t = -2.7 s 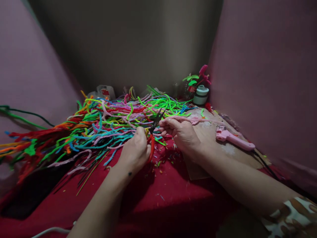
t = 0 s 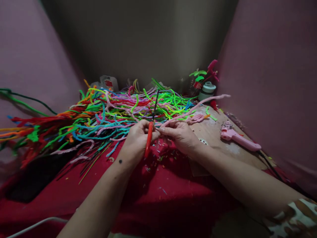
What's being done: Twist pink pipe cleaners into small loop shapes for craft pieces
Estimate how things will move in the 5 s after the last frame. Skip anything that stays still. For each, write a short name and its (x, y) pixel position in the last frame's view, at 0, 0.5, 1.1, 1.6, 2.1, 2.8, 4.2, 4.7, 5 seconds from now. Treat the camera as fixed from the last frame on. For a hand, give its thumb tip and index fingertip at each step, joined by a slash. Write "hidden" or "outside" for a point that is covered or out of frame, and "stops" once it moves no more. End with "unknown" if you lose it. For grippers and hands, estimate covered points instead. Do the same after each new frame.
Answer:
scissors with red and yellow handles: (152, 122) (149, 122) (148, 120) (148, 121) (147, 120) (141, 116) (155, 127) stops
pink pipe cleaner: (190, 111) (169, 122) (155, 134) (153, 135) (183, 159) (190, 172) (188, 158) stops
left hand: (166, 135)/(154, 131) (158, 138)/(151, 141) (161, 136)/(152, 135) (159, 138)/(148, 136) (159, 132)/(153, 136) (161, 128)/(149, 128) (149, 135)/(147, 132) (148, 135)/(146, 133) (143, 133)/(145, 133)
right hand: (160, 129)/(161, 133) (172, 116)/(174, 120) (165, 120)/(168, 125) (178, 109)/(177, 112) (173, 112)/(172, 111) (155, 138)/(155, 142) (173, 115)/(173, 116) stops

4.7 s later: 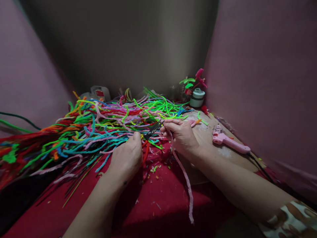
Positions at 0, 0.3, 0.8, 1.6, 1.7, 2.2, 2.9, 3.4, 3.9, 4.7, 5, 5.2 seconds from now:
scissors with red and yellow handles: (147, 138) (146, 138) (147, 140) (149, 140) (149, 140) (150, 139) (151, 140) (154, 142) (154, 140) (139, 132) stops
pink pipe cleaner: (182, 167) (182, 167) (181, 168) (181, 167) (181, 167) (180, 169) (180, 169) (180, 171) (179, 171) (175, 170) stops
left hand: (140, 145)/(139, 144) (134, 144)/(137, 143) (140, 146)/(141, 143) (141, 150)/(142, 144) (142, 149)/(142, 144) (143, 147)/(142, 145) (143, 149)/(145, 147) (144, 150)/(146, 148) (145, 149)/(145, 146) (135, 144)/(134, 138) (138, 142)/(135, 139) (145, 141)/(139, 140)
right hand: (164, 124)/(164, 123) (163, 125)/(164, 124) (163, 125)/(164, 124) (164, 125)/(165, 128) (163, 126)/(165, 128) (163, 127)/(165, 128) (165, 129)/(167, 131) (166, 131)/(170, 134) (162, 134)/(165, 136) (159, 131)/(162, 135) (158, 131)/(158, 134) (156, 131)/(162, 136)

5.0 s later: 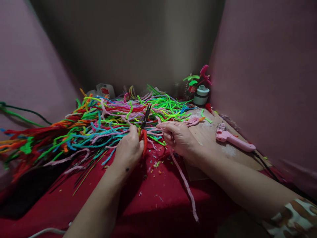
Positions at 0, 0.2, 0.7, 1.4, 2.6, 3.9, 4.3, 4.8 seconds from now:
scissors with red and yellow handles: (143, 128) (144, 127) (133, 123) (132, 122) (130, 123) (151, 133) stops
pink pipe cleaner: (177, 165) (177, 166) (173, 167) (168, 171) (175, 170) (181, 159) stops
left hand: (141, 138)/(139, 135) (149, 136)/(143, 136) (154, 134)/(147, 132) (153, 134)/(147, 132) (150, 133)/(143, 134) (141, 141)/(144, 139) (140, 140)/(143, 138) (143, 141)/(145, 140)
right hand: (161, 127)/(161, 130) (159, 127)/(165, 132) (153, 138)/(162, 143) (154, 141)/(155, 143) (153, 140)/(147, 140) (165, 121)/(168, 128) (164, 122)/(167, 128) (163, 122)/(164, 126)

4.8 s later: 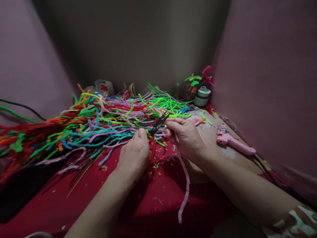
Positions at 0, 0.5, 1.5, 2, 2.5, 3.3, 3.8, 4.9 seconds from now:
scissors with red and yellow handles: (152, 134) (129, 121) (131, 121) (156, 155) (152, 148) stops
pink pipe cleaner: (182, 163) (182, 172) (168, 168) (181, 145) (164, 136) (147, 126) (156, 131) (150, 128)
left hand: (143, 141)/(145, 140) (151, 132)/(146, 132) (150, 133)/(145, 132) (148, 159)/(148, 159) (167, 147)/(175, 136) (105, 110)/(115, 107) (117, 113)/(123, 115) (133, 97)/(137, 103)
right hand: (165, 122)/(166, 127) (158, 140)/(151, 137) (156, 138)/(155, 138) (182, 108)/(184, 110) (176, 108)/(179, 110) (178, 108)/(175, 106) (186, 102)/(185, 100) (152, 132)/(154, 139)

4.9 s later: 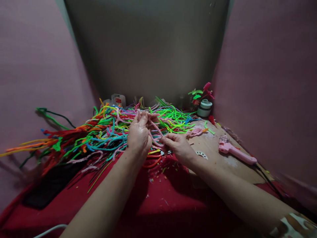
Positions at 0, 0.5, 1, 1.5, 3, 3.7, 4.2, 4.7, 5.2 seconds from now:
pink pipe cleaner: (158, 135) (155, 139) (155, 139) (153, 135) (160, 123) (164, 125) (162, 128) (168, 132) (159, 135)
left hand: (146, 110)/(149, 115) (139, 110)/(142, 117) (142, 111)/(146, 118) (141, 108)/(146, 114) (165, 126)/(166, 125) (170, 133)/(168, 131) (170, 133)/(166, 134) (167, 140)/(165, 143) (163, 142)/(158, 147)
right hand: (160, 139)/(162, 145) (162, 137)/(162, 142) (157, 145)/(157, 149) (159, 146)/(161, 149) (163, 141)/(163, 144) (165, 140)/(166, 142) (166, 137)/(167, 141) (167, 146)/(169, 149) (163, 145)/(161, 149)

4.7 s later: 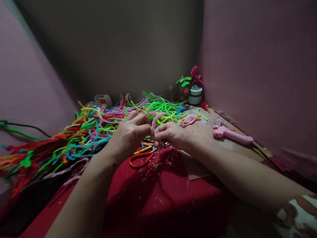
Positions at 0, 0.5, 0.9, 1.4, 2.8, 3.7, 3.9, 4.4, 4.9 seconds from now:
pink pipe cleaner: (154, 124) (143, 129) (143, 136) (150, 120) (147, 133) (145, 141) (146, 139) (147, 136) (151, 132)
left hand: (153, 134)/(153, 138) (149, 137)/(142, 144) (148, 133)/(148, 131) (153, 132)/(151, 135) (147, 132)/(144, 138) (147, 131)/(146, 136) (148, 130)/(148, 134) (149, 126)/(149, 131) (153, 127)/(152, 133)
right hand: (154, 140)/(157, 144) (150, 139)/(149, 144) (149, 135)/(153, 140) (152, 138)/(150, 142) (153, 133)/(154, 138) (147, 136)/(149, 142) (146, 137)/(147, 145) (146, 135)/(148, 143) (148, 129)/(153, 142)

